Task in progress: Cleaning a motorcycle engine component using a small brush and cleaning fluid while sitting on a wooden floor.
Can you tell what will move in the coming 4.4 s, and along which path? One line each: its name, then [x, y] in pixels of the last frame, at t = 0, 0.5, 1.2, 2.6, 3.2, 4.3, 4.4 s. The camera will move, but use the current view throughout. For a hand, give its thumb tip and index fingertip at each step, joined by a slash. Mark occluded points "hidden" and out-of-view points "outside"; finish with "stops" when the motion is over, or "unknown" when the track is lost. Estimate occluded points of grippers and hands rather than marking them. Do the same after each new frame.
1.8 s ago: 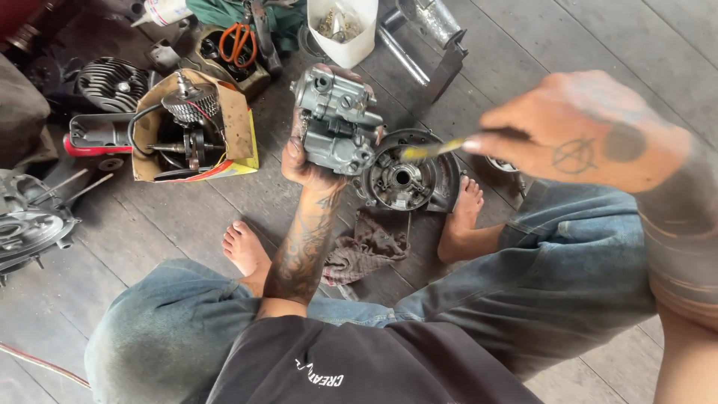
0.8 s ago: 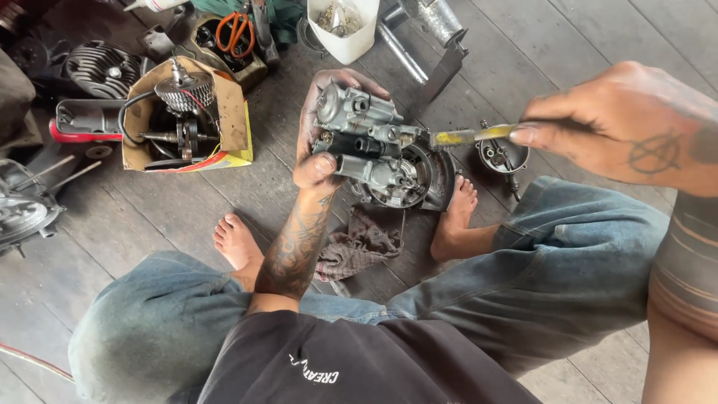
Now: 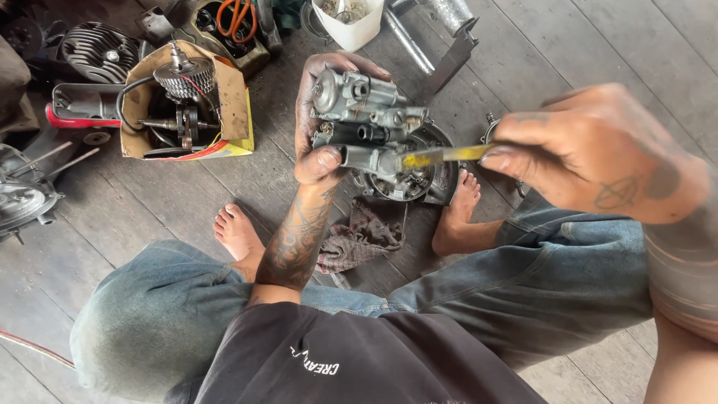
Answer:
gray metal carburetor body: [361, 123] [349, 116] [349, 115] [363, 120] [353, 128] [381, 157] [386, 155]
small yellow brush: [454, 155] [436, 131] [448, 132] [435, 120] [465, 91] [441, 169] [456, 137]
left hand: [337, 155]/[353, 74] [325, 141]/[346, 63] [314, 134]/[353, 59] [323, 118]/[371, 67] [313, 123]/[367, 75] [369, 102]/[420, 128] [370, 105]/[422, 134]
right hand: [489, 159]/[501, 150] [469, 137]/[493, 134] [484, 146]/[497, 149] [469, 141]/[476, 157] [496, 122]/[505, 154] [464, 149]/[480, 135] [468, 144]/[488, 123]

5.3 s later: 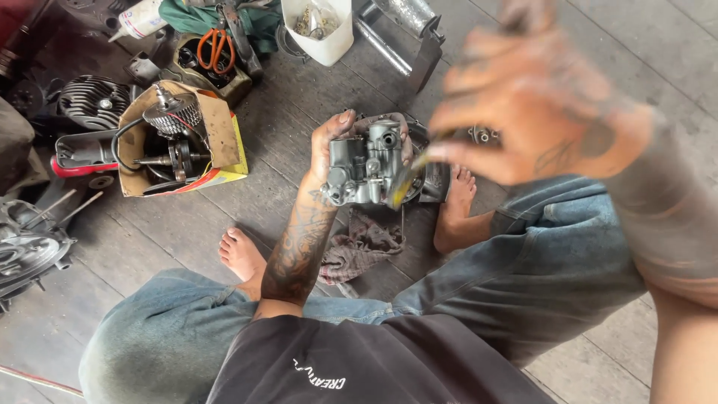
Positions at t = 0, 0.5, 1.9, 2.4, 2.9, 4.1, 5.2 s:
gray metal carburetor body: [367, 164] [362, 158] [376, 215] [362, 189] [377, 183] [377, 146] [379, 126]
small yellow brush: [418, 164] [443, 93] [422, 141] [420, 147] [410, 132] [438, 91] [389, 130]
left hand: [346, 116]/[403, 131] [341, 110]/[397, 124] [360, 172]/[415, 176] [342, 147]/[398, 154] [358, 129]/[409, 134] [345, 93]/[380, 93] [342, 102]/[366, 81]
right hand: [439, 138]/[450, 125] [465, 96]/[471, 84] [443, 118]/[437, 118] [447, 113]/[440, 107] [436, 109]/[434, 96] [461, 65]/[465, 53] [408, 113]/[436, 102]

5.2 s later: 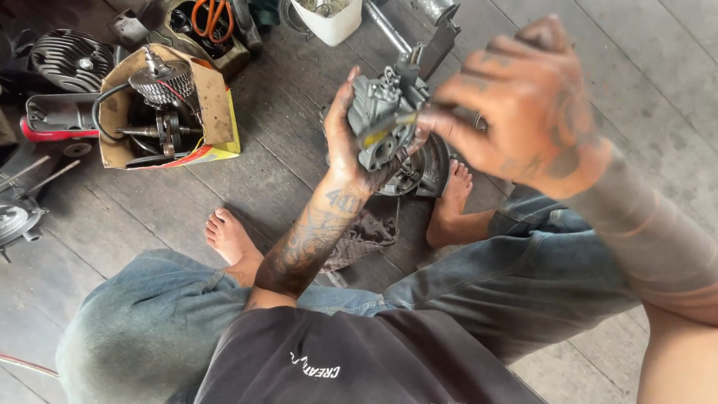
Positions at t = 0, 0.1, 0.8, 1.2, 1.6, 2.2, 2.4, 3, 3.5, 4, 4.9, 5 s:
gray metal carburetor body: [386, 114] [381, 115] [374, 110] [367, 105] [372, 112] [372, 129] [377, 137] [390, 151] [381, 134] [381, 122] stops
small yellow brush: [402, 120] [413, 100] [396, 147] [426, 108] [458, 75] [455, 98] [458, 100] [467, 72] [456, 98] [443, 77] [459, 67] [485, 33]
left hand: [349, 86]/[374, 65] [346, 87]/[370, 64] [336, 85]/[377, 66] [331, 78]/[371, 63] [337, 84]/[385, 74] [354, 82]/[410, 98] [361, 83]/[413, 103] [371, 93]/[435, 121] [361, 82]/[420, 100] [356, 81]/[413, 88] [362, 83]/[414, 90] [361, 82]/[413, 91]
right hand: [424, 102]/[455, 92] [427, 99]/[456, 90] [410, 128]/[432, 108] [443, 99]/[468, 87] [472, 82]/[493, 69] [486, 78]/[505, 66] [492, 72]/[509, 60] [498, 64]/[509, 58] [480, 91]/[498, 80] [467, 67]/[501, 49] [488, 52]/[525, 37] [491, 46]/[527, 30]

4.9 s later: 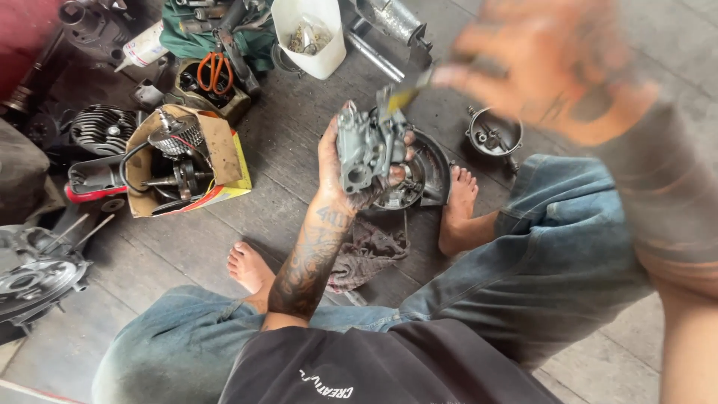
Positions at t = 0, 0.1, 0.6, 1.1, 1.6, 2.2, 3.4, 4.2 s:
gray metal carburetor body: [369, 144] [369, 142] [372, 153] [370, 149] [358, 146] [362, 155] [375, 156] [388, 172]
small yellow brush: [420, 85] [437, 52] [418, 104] [436, 84] [436, 108] [422, 105] [407, 135] [407, 152]
left hand: [343, 110]/[393, 110] [342, 110]/[391, 111] [340, 108]/[394, 111] [339, 134]/[371, 108] [378, 175]/[348, 115] [400, 185]/[357, 122] [408, 183]/[373, 124] [412, 198]/[386, 137]
right hand: [443, 68]/[475, 50] [445, 63]/[476, 43] [439, 75]/[475, 59] [459, 60]/[487, 44] [462, 84]/[480, 68] [453, 82]/[480, 64] [431, 108]/[458, 87] [432, 120]/[461, 99]

